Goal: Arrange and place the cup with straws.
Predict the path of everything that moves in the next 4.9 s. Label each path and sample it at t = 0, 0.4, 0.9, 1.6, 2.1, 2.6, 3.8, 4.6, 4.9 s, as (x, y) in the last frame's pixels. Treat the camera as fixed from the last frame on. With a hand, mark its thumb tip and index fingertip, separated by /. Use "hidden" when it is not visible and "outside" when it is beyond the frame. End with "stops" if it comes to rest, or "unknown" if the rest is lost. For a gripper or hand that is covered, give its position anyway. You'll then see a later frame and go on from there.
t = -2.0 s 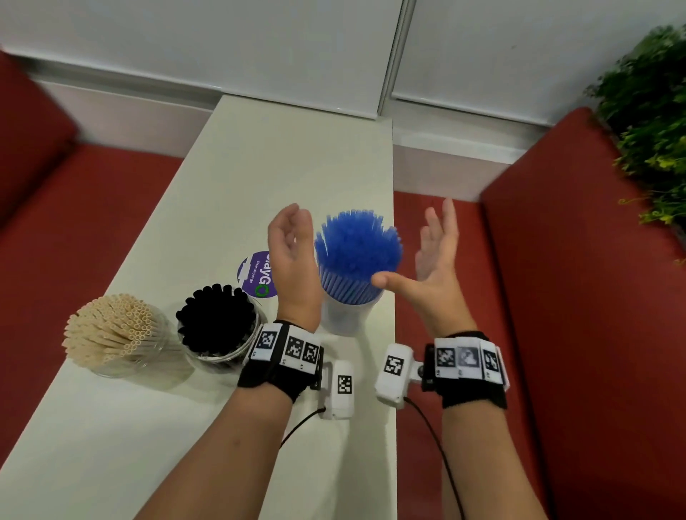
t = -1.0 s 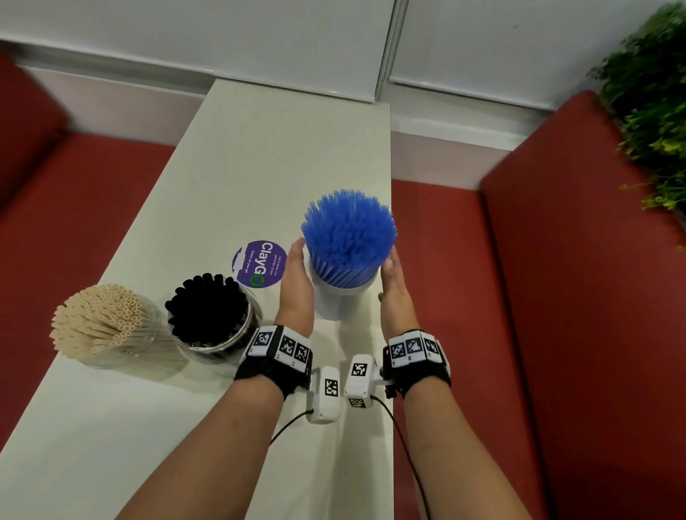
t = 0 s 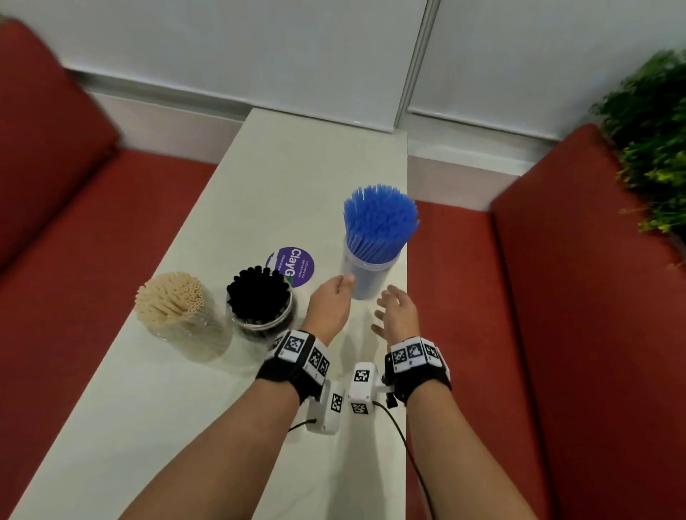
clear jar of black straws: (260, 305) (260, 305) (263, 300) (289, 245) (288, 228) (288, 238) (314, 239) (310, 240) (317, 237)
left hand: (349, 274)/(355, 290) (282, 368)/(292, 376) (277, 346)/(227, 287) (294, 249)/(289, 239) (314, 261)/(284, 220) (304, 250)/(288, 228) (283, 237)/(281, 229) (274, 231)/(291, 235) (282, 229)/(297, 233)
right hand: (385, 294)/(385, 286) (319, 356)/(326, 329) (223, 324)/(284, 253) (267, 225)/(280, 219) (267, 203)/(283, 181) (265, 222)/(290, 208) (306, 268)/(330, 251) (303, 274)/(327, 261) (308, 268)/(322, 266)

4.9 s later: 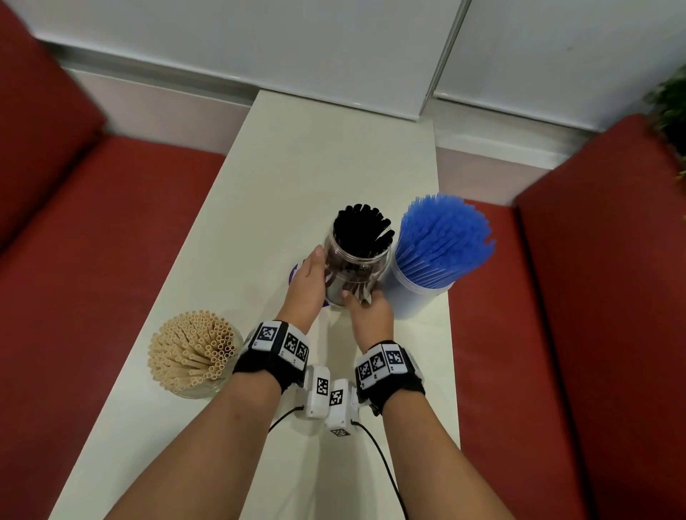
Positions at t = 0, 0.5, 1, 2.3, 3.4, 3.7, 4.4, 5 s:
clear jar of beige straws: (194, 353) (194, 353) (194, 353) (229, 328) (219, 359) (236, 334) (229, 336) (218, 362)
left hand: (318, 247)/(331, 247) (326, 324)/(337, 329) (150, 420)/(162, 401) (244, 358)/(215, 309) (241, 380)/(218, 317) (239, 392)/(207, 308) (197, 291)/(211, 285) (203, 313)/(215, 297)
right hand: (346, 290)/(359, 286) (333, 351)/(355, 330) (160, 431)/(246, 333) (159, 372)/(257, 291) (159, 334)/(165, 354) (234, 299)/(248, 275) (185, 344)/(222, 288) (212, 333)/(219, 295)

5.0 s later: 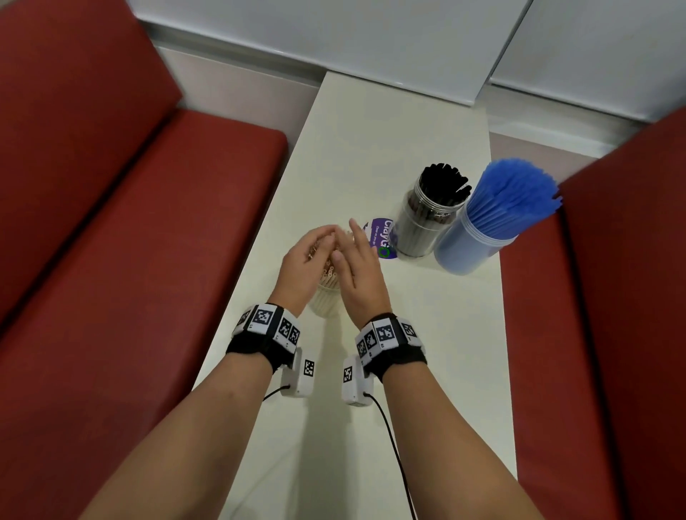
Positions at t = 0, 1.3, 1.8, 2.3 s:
clear jar of beige straws: (328, 281) (367, 207) (376, 204) (377, 203)
left hand: (328, 236)/(334, 226) (373, 230)/(349, 197) stops
right hand: (339, 250)/(341, 223) (367, 233)/(378, 225) (376, 237)/(380, 233) (380, 243)/(381, 240)

